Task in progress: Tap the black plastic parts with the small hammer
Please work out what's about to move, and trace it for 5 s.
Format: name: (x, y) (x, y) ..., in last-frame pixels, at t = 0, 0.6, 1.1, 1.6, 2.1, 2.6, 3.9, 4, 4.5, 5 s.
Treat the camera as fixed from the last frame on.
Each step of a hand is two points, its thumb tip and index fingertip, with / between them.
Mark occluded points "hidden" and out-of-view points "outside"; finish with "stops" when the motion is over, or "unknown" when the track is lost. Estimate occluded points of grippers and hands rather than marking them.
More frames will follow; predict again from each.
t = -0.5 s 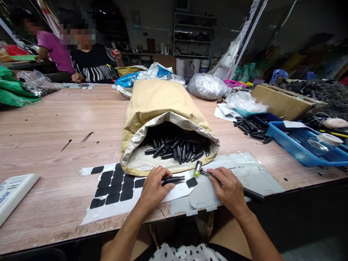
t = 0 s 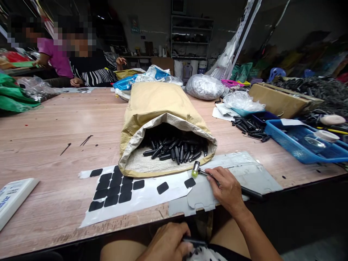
small hammer with yellow tip: (207, 174) (206, 173) (206, 173) (207, 173) (206, 174) (185, 185) (204, 173) stops
black plastic part: (165, 157) (165, 157) (164, 157) (163, 177) (172, 182) (167, 181) (170, 183) (170, 183) (191, 235) hidden
left hand: (188, 252)/(191, 243) (191, 260)/(196, 251) (164, 159)/(163, 156) (160, 179)/(158, 178) (170, 185)/(171, 181) (171, 183)/(171, 183) (167, 186)/(169, 181) (168, 186)/(170, 182) (186, 239)/(188, 231) unknown
right hand: (211, 175)/(205, 170) (210, 175)/(205, 170) (211, 176)/(205, 170) (210, 176)/(206, 170) (209, 176)/(202, 168) (189, 188)/(177, 178) (207, 174)/(202, 169) stops

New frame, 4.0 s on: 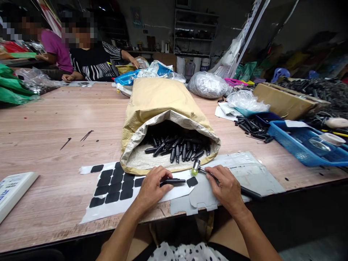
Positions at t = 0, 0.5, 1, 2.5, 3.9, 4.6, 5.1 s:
black plastic part: (173, 181) (192, 233) hidden hidden hidden hidden hidden
black plastic part: (159, 150) (159, 150) (159, 150) (177, 180) (175, 180) (186, 198) hidden
left hand: (171, 184)/(173, 180) (187, 237)/(189, 230) unknown
right hand: (210, 174)/(205, 169) (210, 174)/(205, 168) (210, 174)/(205, 169) (210, 174)/(205, 168) (204, 180)/(197, 171) (210, 175)/(206, 169) (211, 174)/(206, 169)

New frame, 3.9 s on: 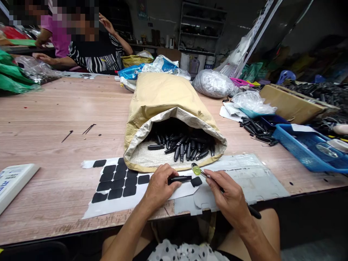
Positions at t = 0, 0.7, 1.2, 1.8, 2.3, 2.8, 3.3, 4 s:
small hammer with yellow tip: (208, 177) (212, 174) (213, 173) (213, 173) (213, 174) (213, 174) (215, 176) (194, 182)
black plastic part: (180, 179) (193, 198) hidden hidden hidden hidden hidden hidden
black plastic part: (156, 147) (156, 147) (156, 147) (156, 147) (157, 146) (180, 173) (180, 177) (177, 177)
left hand: (178, 182)/(179, 179) (190, 203)/(191, 200) unknown
right hand: (211, 180)/(204, 171) (215, 175)/(211, 169) (216, 175)/(211, 169) (215, 175)/(211, 169) (216, 175)/(211, 169) (215, 175)/(211, 169) (215, 178)/(208, 168) (197, 183)/(186, 174)

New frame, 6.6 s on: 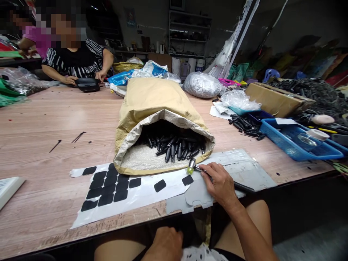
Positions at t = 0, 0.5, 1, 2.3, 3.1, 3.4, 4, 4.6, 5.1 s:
small hammer with yellow tip: (202, 170) (202, 171) (202, 170) (182, 182) (200, 174) stops
black plastic part: (168, 154) (166, 154) (167, 169) (168, 180) (171, 180) (172, 180) hidden hidden hidden
left hand: (197, 260)/(194, 248) (167, 156)/(164, 156) (165, 175)/(164, 172) (170, 183)/(169, 181) stops
right hand: (204, 172)/(199, 166) (204, 172)/(199, 166) (204, 172)/(199, 166) (185, 183)/(175, 175) (201, 174)/(196, 170) stops

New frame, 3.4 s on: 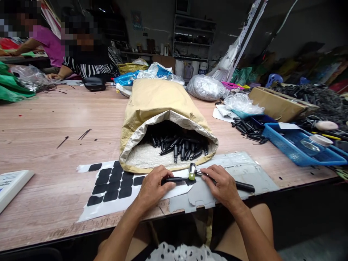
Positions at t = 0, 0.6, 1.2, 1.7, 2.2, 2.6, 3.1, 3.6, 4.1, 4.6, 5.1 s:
small hammer with yellow tip: (204, 175) (204, 175) (204, 175) (204, 175) (203, 175) (199, 178) (191, 178) (204, 174) stops
black plastic part: (176, 154) (176, 154) (176, 154) (177, 155) (174, 176) (174, 178) (174, 177) (175, 178) (175, 178) (186, 234) hidden
right hand: (205, 175)/(201, 170) (205, 175)/(201, 170) (205, 176)/(201, 171) (205, 175)/(201, 170) (206, 175)/(200, 170) (201, 178)/(191, 168) (193, 180)/(182, 170) (204, 175)/(197, 166) (206, 174)/(201, 168) stops

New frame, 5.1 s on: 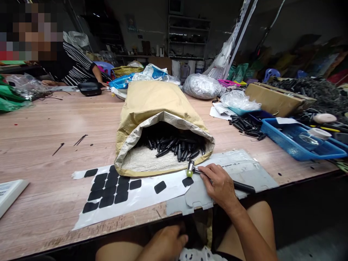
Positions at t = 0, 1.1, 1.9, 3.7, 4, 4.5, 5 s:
small hammer with yellow tip: (202, 173) (202, 173) (181, 182) (200, 173) stops
black plastic part: (163, 153) (169, 178) (164, 178) hidden hidden hidden hidden
black plastic part: hidden hidden hidden (176, 150) (176, 150) (175, 154) (169, 179)
left hand: (187, 236)/(189, 231) (169, 181)/(166, 178) (169, 181)/(170, 179) (191, 254)/(192, 252) (185, 168)/(181, 175) (175, 159)/(170, 163) (168, 181)/(169, 179)
right hand: (204, 174)/(199, 168) (203, 174)/(198, 167) (186, 183)/(173, 172) (200, 174)/(194, 168) (200, 174)/(194, 168) (200, 174)/(195, 168) (202, 173)/(193, 164)

